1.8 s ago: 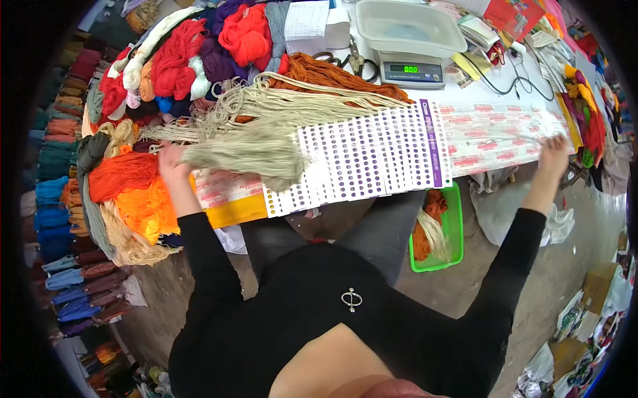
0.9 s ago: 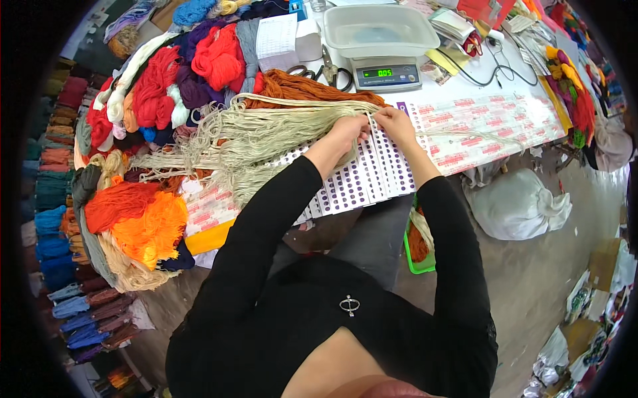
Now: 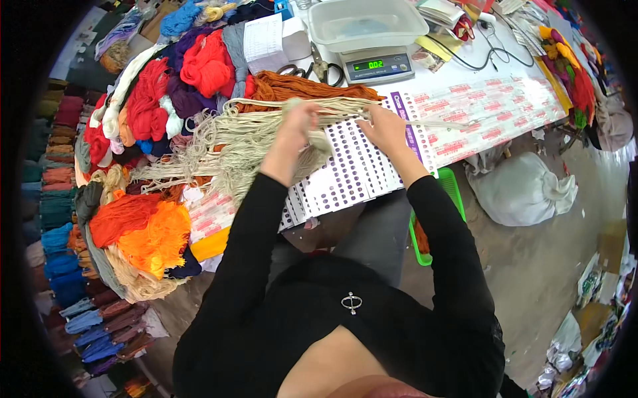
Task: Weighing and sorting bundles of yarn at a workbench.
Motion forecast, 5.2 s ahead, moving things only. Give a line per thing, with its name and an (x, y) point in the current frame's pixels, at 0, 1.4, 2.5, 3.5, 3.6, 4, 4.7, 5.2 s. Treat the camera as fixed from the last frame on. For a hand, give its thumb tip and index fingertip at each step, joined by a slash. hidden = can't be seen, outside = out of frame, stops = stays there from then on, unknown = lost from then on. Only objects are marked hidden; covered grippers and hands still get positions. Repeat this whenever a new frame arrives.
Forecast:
pale green yarn hank: (284, 144) (266, 157) (263, 148) (290, 134) (295, 133) (281, 144) (292, 158) (292, 161)
left hand: (319, 104)/(321, 109) (299, 115)/(330, 111) (321, 99)/(332, 100) (345, 85)/(351, 84) (365, 102)/(370, 99) (258, 97)/(262, 94) (344, 113)/(373, 113) (346, 116)/(376, 117)
right hand: (368, 121)/(374, 113) (361, 131)/(355, 140) (400, 97)/(401, 93) (384, 109)/(388, 109) (385, 109)/(387, 109) (375, 119)/(381, 108) (370, 130)/(364, 137) (371, 136)/(366, 141)

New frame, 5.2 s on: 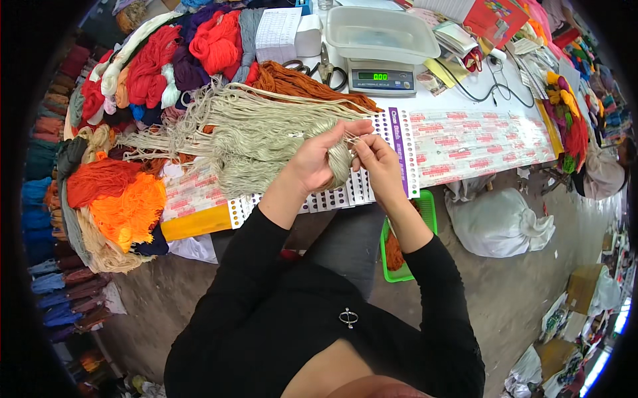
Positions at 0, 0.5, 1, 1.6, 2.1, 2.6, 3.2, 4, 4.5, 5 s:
pale green yarn hank: (277, 154) (263, 153) (212, 158) (293, 131) (292, 128) (287, 137) (268, 145) (281, 143) stops
left hand: (339, 119)/(368, 125) (310, 119)/(323, 146) (152, 124)/(171, 109) (373, 115)/(376, 125) (360, 100)/(362, 106) (330, 98)/(330, 100) (331, 114)/(348, 115) (329, 105)/(358, 112) (336, 108)/(365, 116) (320, 106)/(345, 125)
right hand: (359, 143)/(354, 147) (384, 140)/(380, 140) (542, 121)/(537, 116) (384, 118)/(383, 121) (380, 121)/(384, 123) (371, 126)/(379, 120) (355, 130)/(354, 126) (378, 136)/(372, 142) (354, 146)/(352, 145) (363, 154)/(362, 156)

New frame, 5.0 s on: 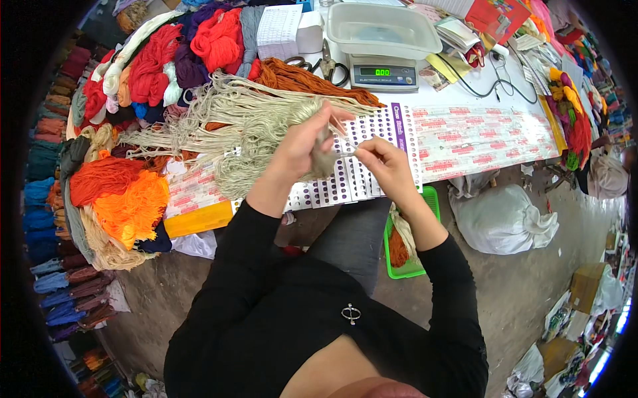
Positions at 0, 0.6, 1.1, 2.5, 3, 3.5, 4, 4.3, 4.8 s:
pale green yarn hank: (277, 137) (228, 138) (309, 117) (243, 135) (219, 171) (273, 334) (258, 248) (303, 295) (322, 285)
left hand: (320, 102)/(345, 120) (232, 89)/(252, 79) (382, 106)/(385, 117) (217, 72)/(225, 72) (228, 209)/(243, 128) (270, 357)/(287, 362) (275, 274)/(306, 251) (290, 333)/(329, 322) (293, 331)/(283, 333)
right hand: (364, 149)/(363, 151) (512, 100)/(507, 95) (394, 114)/(393, 115) (379, 117)/(386, 110) (274, 206)/(258, 207) (310, 349)/(312, 336) (317, 284)/(324, 276) (345, 275)/(345, 268) (382, 253)/(380, 247)

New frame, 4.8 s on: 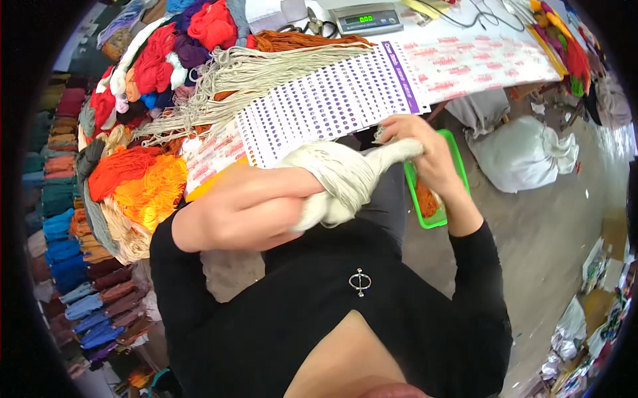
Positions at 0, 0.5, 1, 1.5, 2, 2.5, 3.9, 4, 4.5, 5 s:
pale green yarn hank: (341, 179) (492, 164) (449, 165) (390, 182) (390, 182) (390, 182) (390, 182) (390, 182) (390, 182) hidden
large dark green yarn hank: (89, 159) (89, 159) (89, 159) (89, 159) (89, 159) (85, 160) (144, 247) (142, 250) (164, 232) (186, 209)
small dark green yarn skein: hidden hidden hidden hidden hidden hidden (294, 74) (314, 49) (443, 45) (425, 61)
left hand: (308, 207)/(295, 205) (488, 154)/(489, 146) (369, 108)/(379, 96) (164, 154)/(164, 146) (81, 179)/(73, 179) (83, 175)/(73, 177) (139, 251)/(145, 235) (138, 252)/(143, 235) (158, 235)/(184, 216) (178, 213)/(198, 201)
right hand: (399, 146)/(395, 137) (492, 174)/(485, 125) (460, 170)/(460, 165) (437, 181)/(435, 186) (447, 203)/(436, 200) (437, 202)/(435, 196) outside/(191, 4) outside outside (190, 206)/(182, 182)

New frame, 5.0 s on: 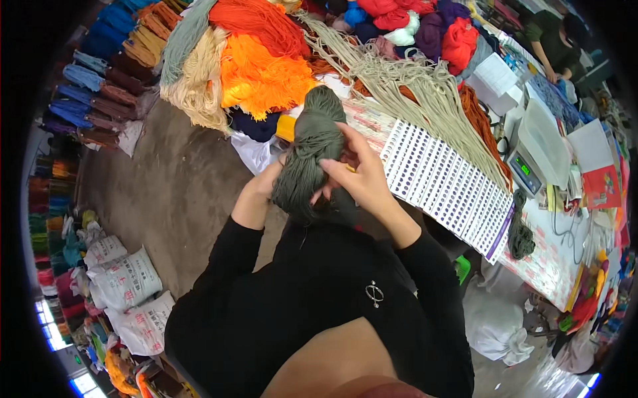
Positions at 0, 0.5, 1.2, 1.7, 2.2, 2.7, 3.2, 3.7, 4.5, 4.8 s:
large dark green yarn hank: (311, 154) (306, 171) (254, 156) (254, 147) (277, 67) (357, 99) (363, 113) (364, 110) (369, 110) (372, 110)
left hand: (298, 148)/(324, 159) (303, 160)/(306, 129) (219, 140)/(243, 110) (207, 86)/(278, 109) unknown
right hand: (327, 165)/(335, 131) (322, 176)/(327, 147) (274, 129)/(267, 118) (313, 112)/(309, 94) (423, 122)/(413, 118) (429, 146)/(423, 142) (422, 151)/(413, 154) (430, 157)/(420, 163) (428, 154)/(422, 157) (417, 156)/(413, 158)

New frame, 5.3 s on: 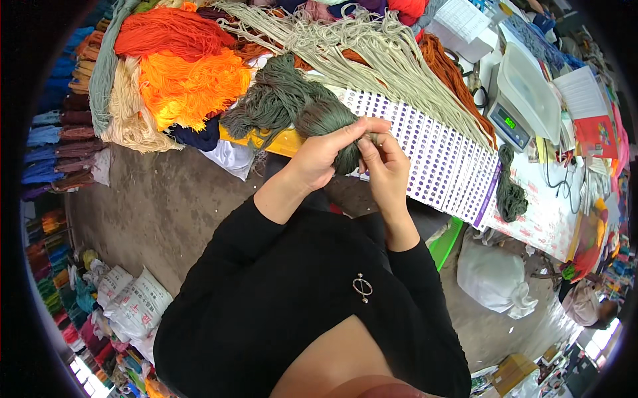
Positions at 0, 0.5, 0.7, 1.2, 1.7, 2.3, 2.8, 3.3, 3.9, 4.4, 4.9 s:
left hand: (359, 117)/(384, 123) (344, 105)/(369, 111) (345, 105)/(369, 112) (342, 103)/(368, 112) (336, 102)/(363, 133) (354, 114)/(383, 127) (345, 106)/(372, 115) (344, 101)/(373, 114) (360, 119)/(393, 130) (358, 112)/(390, 131) (355, 111)/(382, 120)
right hand: (366, 142)/(362, 139) (382, 144)/(376, 148) (383, 146)/(377, 151) (386, 148)/(379, 154) (421, 143)/(409, 147) (378, 144)/(375, 143) (398, 146)/(388, 154) (396, 148)/(386, 153) (375, 148)/(370, 147) (397, 150)/(384, 149) (409, 151)/(397, 158)

